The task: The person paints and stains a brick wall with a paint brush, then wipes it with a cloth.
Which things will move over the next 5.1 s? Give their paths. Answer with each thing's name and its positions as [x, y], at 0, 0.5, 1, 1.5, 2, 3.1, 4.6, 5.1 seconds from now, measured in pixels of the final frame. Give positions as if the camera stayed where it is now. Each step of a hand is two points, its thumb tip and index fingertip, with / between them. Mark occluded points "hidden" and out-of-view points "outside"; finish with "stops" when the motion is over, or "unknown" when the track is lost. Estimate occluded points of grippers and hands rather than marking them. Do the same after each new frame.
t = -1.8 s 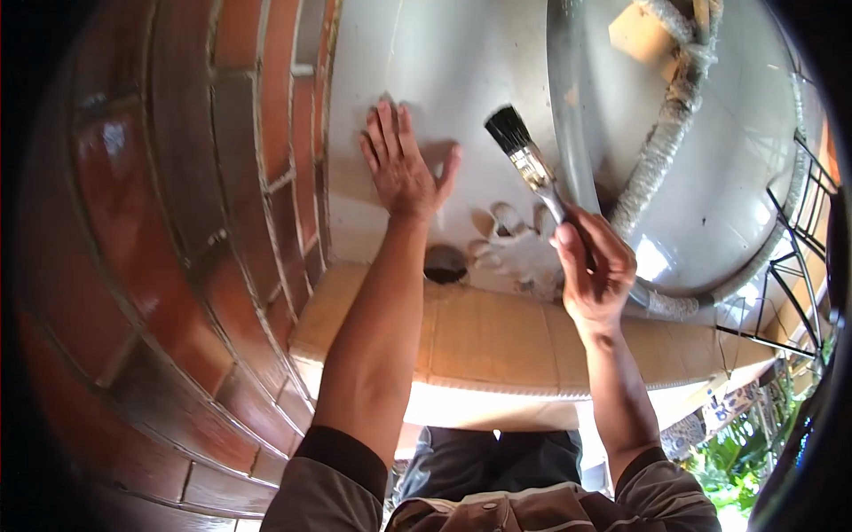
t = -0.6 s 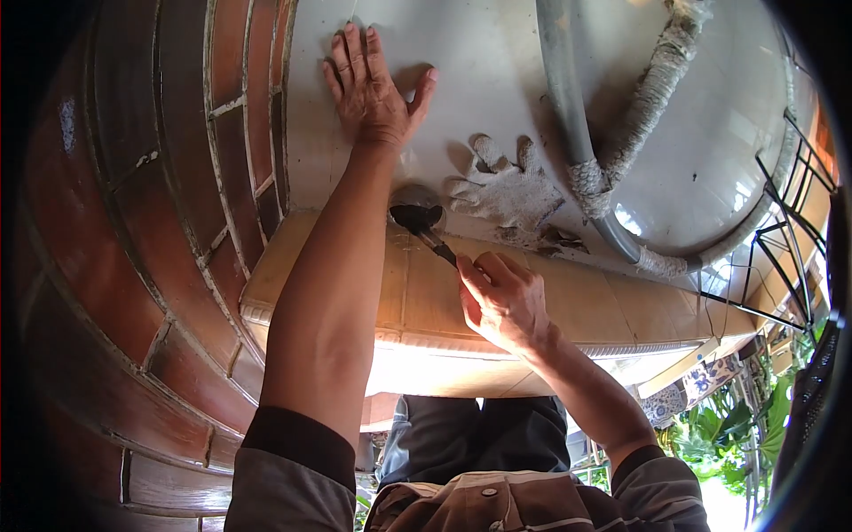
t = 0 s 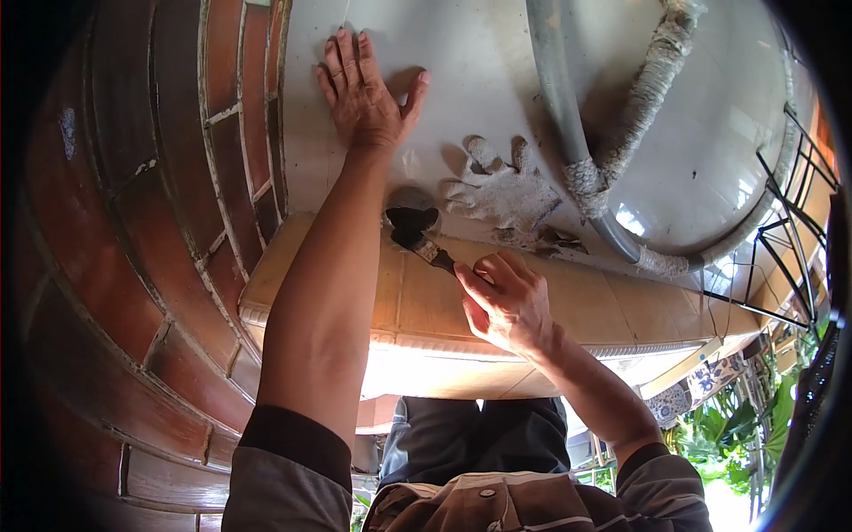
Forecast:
paint brush with black bristles: [441, 258] [447, 258] [451, 258] [398, 9] [291, 13] outside outside outside
left hand: [425, 77]/[362, 36] [426, 78]/[361, 35] [428, 76]/[365, 35] [419, 85]/[359, 36] [393, 70]/[355, 57] [425, 80]/[366, 32] [424, 87]/[361, 38] [420, 52]/[355, 33]
right hand: [473, 289]/[462, 268] [481, 284]/[467, 272] [484, 285]/[478, 270] [434, 48]/[432, 34] [333, 6]/[323, 2] outside outside outside

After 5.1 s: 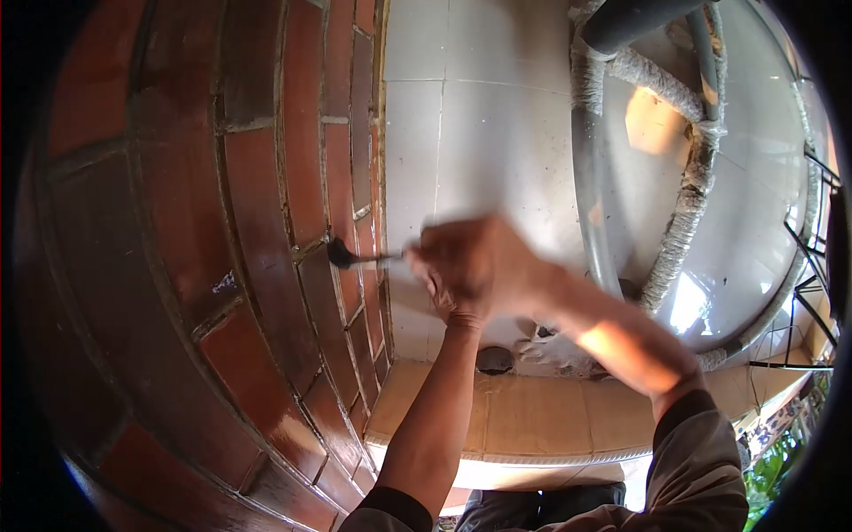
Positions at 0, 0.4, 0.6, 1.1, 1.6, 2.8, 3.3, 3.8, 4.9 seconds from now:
paint brush with black bristles: [381, 258] [378, 230] [377, 215] [404, 86] [411, 24] [361, 5] [355, 261] [331, 360] outside
left hand: [497, 255]/[443, 231] [500, 270]/[448, 237] [496, 275]/[450, 238] [499, 270]/[449, 236] [500, 270]/[448, 237] [501, 270]/[449, 238] [498, 271]/[452, 238] [500, 273]/[451, 240] [493, 272]/[450, 238]
right hand: [422, 265]/[419, 256] outside [422, 231]/[410, 222] [407, 104]/[411, 111] [433, 25]/[435, 31] outside [424, 229]/[408, 214] [400, 331]/[370, 310] [302, 79]/[293, 52]

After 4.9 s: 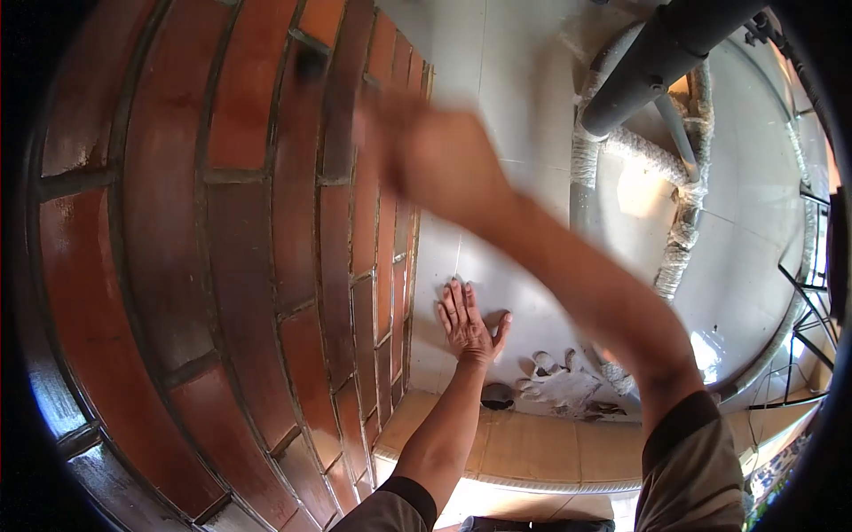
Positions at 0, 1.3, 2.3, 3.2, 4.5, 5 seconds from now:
paint brush with black bristles: [351, 98] [320, 23] [196, 326] hidden [391, 48] [399, 46]
right hand: [386, 165]/[383, 148] [406, 122]/[391, 77] [280, 260]/[251, 222] unknown

